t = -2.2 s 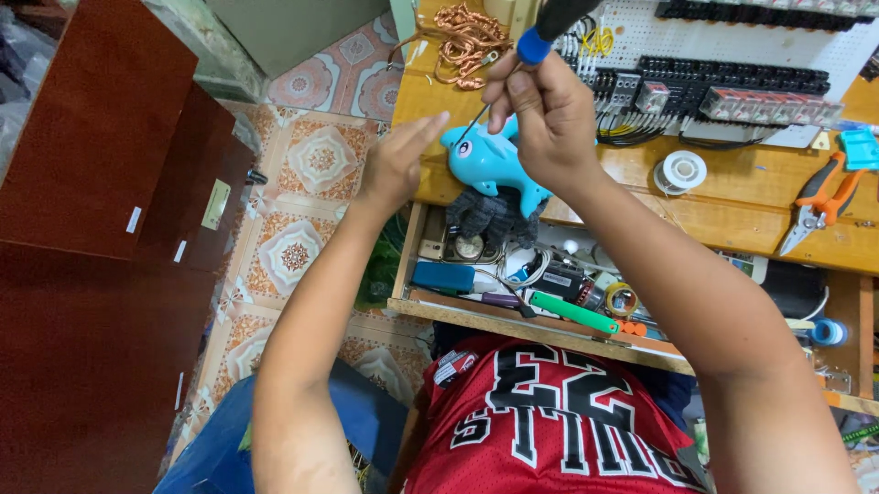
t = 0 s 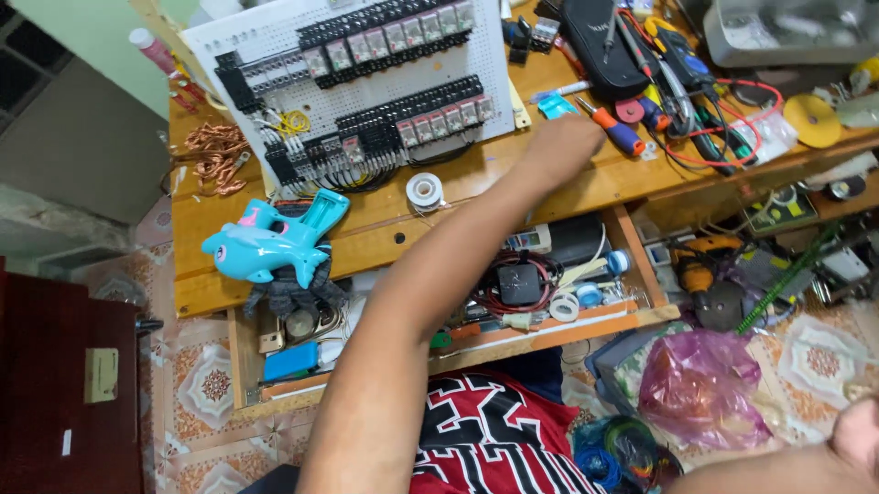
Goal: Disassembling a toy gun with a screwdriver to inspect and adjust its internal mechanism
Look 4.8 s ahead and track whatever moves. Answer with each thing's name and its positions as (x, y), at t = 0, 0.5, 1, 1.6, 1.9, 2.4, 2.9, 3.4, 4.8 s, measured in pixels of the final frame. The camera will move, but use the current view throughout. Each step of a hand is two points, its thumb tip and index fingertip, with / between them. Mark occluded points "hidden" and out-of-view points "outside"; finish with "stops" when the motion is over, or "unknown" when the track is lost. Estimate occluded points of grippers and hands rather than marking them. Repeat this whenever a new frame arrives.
blue and black screwdriver: hidden hidden hidden (319, 180) (324, 193) (306, 228) (325, 206) (313, 207) (149, 187)
left hand: (586, 146)/(585, 149) (599, 174)/(608, 162) (191, 242)/(181, 224) (260, 276)/(187, 243) (263, 278)/(192, 245) (263, 279)/(193, 248) (259, 281)/(193, 257) (258, 282)/(192, 267) (255, 288)/(194, 272)

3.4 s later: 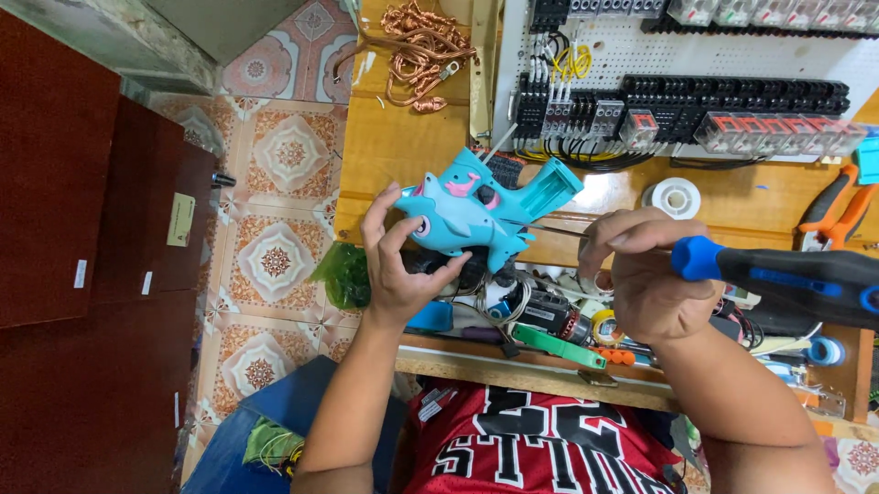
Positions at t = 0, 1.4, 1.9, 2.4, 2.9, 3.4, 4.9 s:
blue and black screwdriver: (698, 258) (583, 197) (576, 237) (571, 221) (573, 223) (587, 203) (587, 205)
right hand: (699, 284)/(631, 246) (509, 207)/(603, 160) (532, 226)/(553, 170) (592, 204)/(558, 167) (513, 201)/(549, 138) (505, 212)/(584, 112) (542, 209)/(557, 164)

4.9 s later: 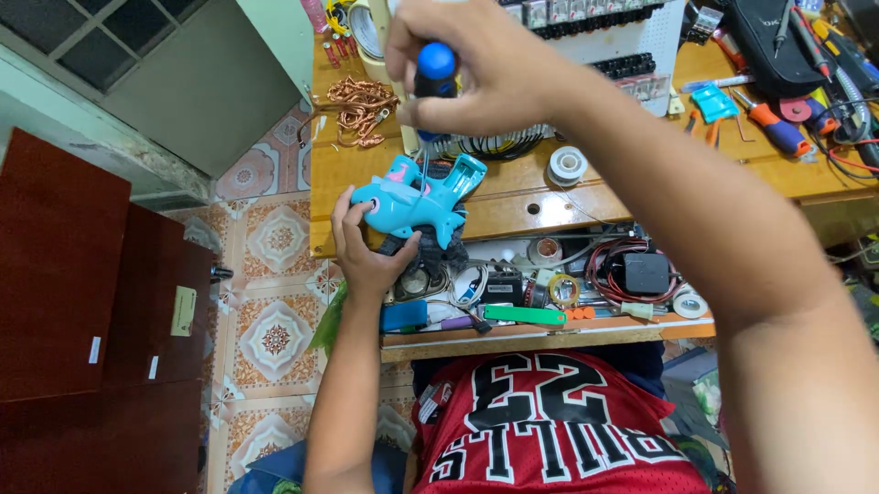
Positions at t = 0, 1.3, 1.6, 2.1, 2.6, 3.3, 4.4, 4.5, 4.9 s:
blue and black screwdriver: (433, 104) (446, 131) (438, 135) (438, 133) (459, 114) (557, 131) outside outside outside
left hand: (415, 232)/(371, 205) (417, 233)/(369, 207) (417, 233)/(370, 207) (416, 232)/(369, 207) (415, 234)/(370, 208) (448, 232)/(439, 210) (715, 176)/(711, 162) (716, 160)/(715, 158) (731, 157)/(733, 155)
right hand: (408, 113)/(404, 80) (428, 160)/(425, 155) (417, 164)/(418, 152) (425, 162)/(418, 151) (444, 137)/(431, 139) (519, 157)/(504, 157) outside outside outside

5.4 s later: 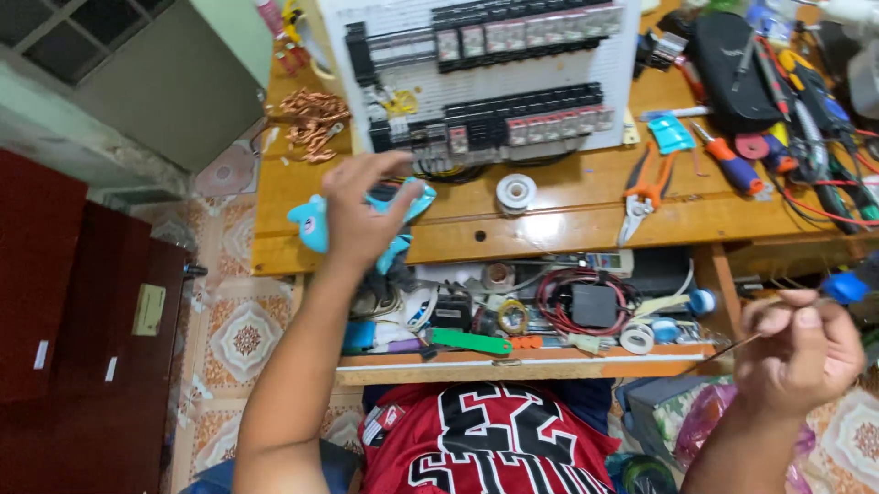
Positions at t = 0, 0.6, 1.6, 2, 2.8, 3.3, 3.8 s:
turquoise dolphin toy gun: (324, 224) (354, 228) (341, 236) (338, 236) (340, 237) (344, 238) (338, 241)
blue and black screwdriver: (841, 290) (453, 218) (482, 230) (483, 229) (346, 186) (271, 135) (265, 161)
left hand: (425, 182)/(416, 163) (345, 260)/(296, 191) (342, 277)/(293, 217) (338, 275)/(294, 221) (339, 274)/(295, 211) stops
right hand: (803, 310)/(791, 299) (467, 237)/(457, 238) (490, 244)/(486, 245) (491, 244)/(486, 245) (334, 197)/(333, 175) (267, 140)/(249, 70) (274, 162)/(251, 102)

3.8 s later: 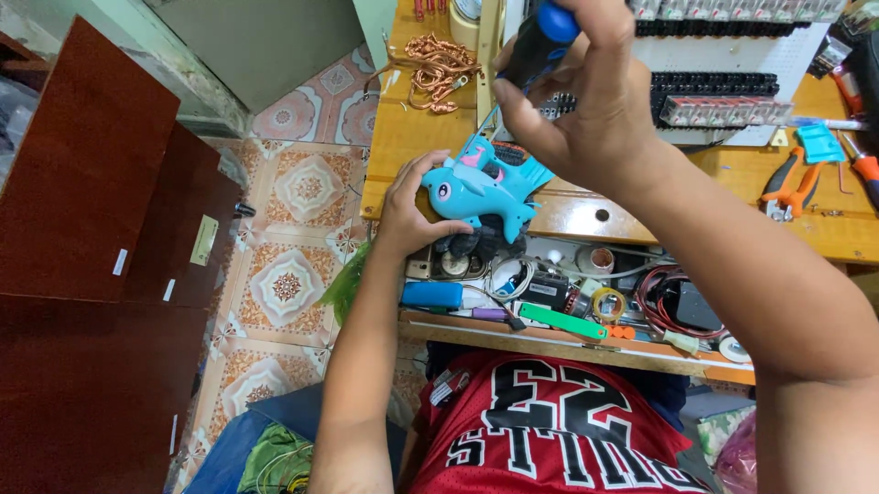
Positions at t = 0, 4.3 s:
blue and black screwdriver: (514, 80) (498, 26)
right hand: (503, 85)/(558, 4) (452, 43)/outside

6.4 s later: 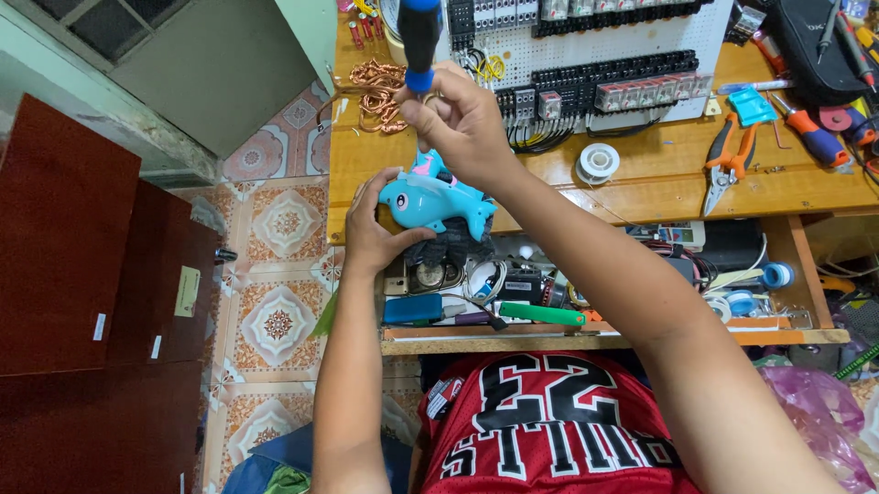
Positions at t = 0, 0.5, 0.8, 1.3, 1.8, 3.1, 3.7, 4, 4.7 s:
turquoise dolphin toy gun: (438, 198) (438, 198) (439, 198) (446, 198) (465, 189) (465, 189) (465, 189) (465, 189) (453, 194)
blue and black screwdriver: (419, 80) (423, 79) (429, 72) (502, 44) (611, 48) (743, 299) (748, 288) (736, 278) (604, 288)
left hand: (435, 231)/(396, 171) (435, 231)/(397, 171) (436, 232)/(398, 170) (425, 198)/(407, 163) (462, 170)/(458, 169) (793, 148)/(784, 150) (785, 158)/(811, 136) (618, 135)/(623, 94) (439, 239)/(405, 160)
right hand: (404, 108)/(401, 102) (409, 103)/(400, 99) (418, 92)/(419, 98) (481, 64)/(482, 67) (581, 69)/(571, 67) (745, 314)/(739, 312) (748, 306)/(746, 305) (737, 297)/(737, 301) (623, 310)/(613, 298)

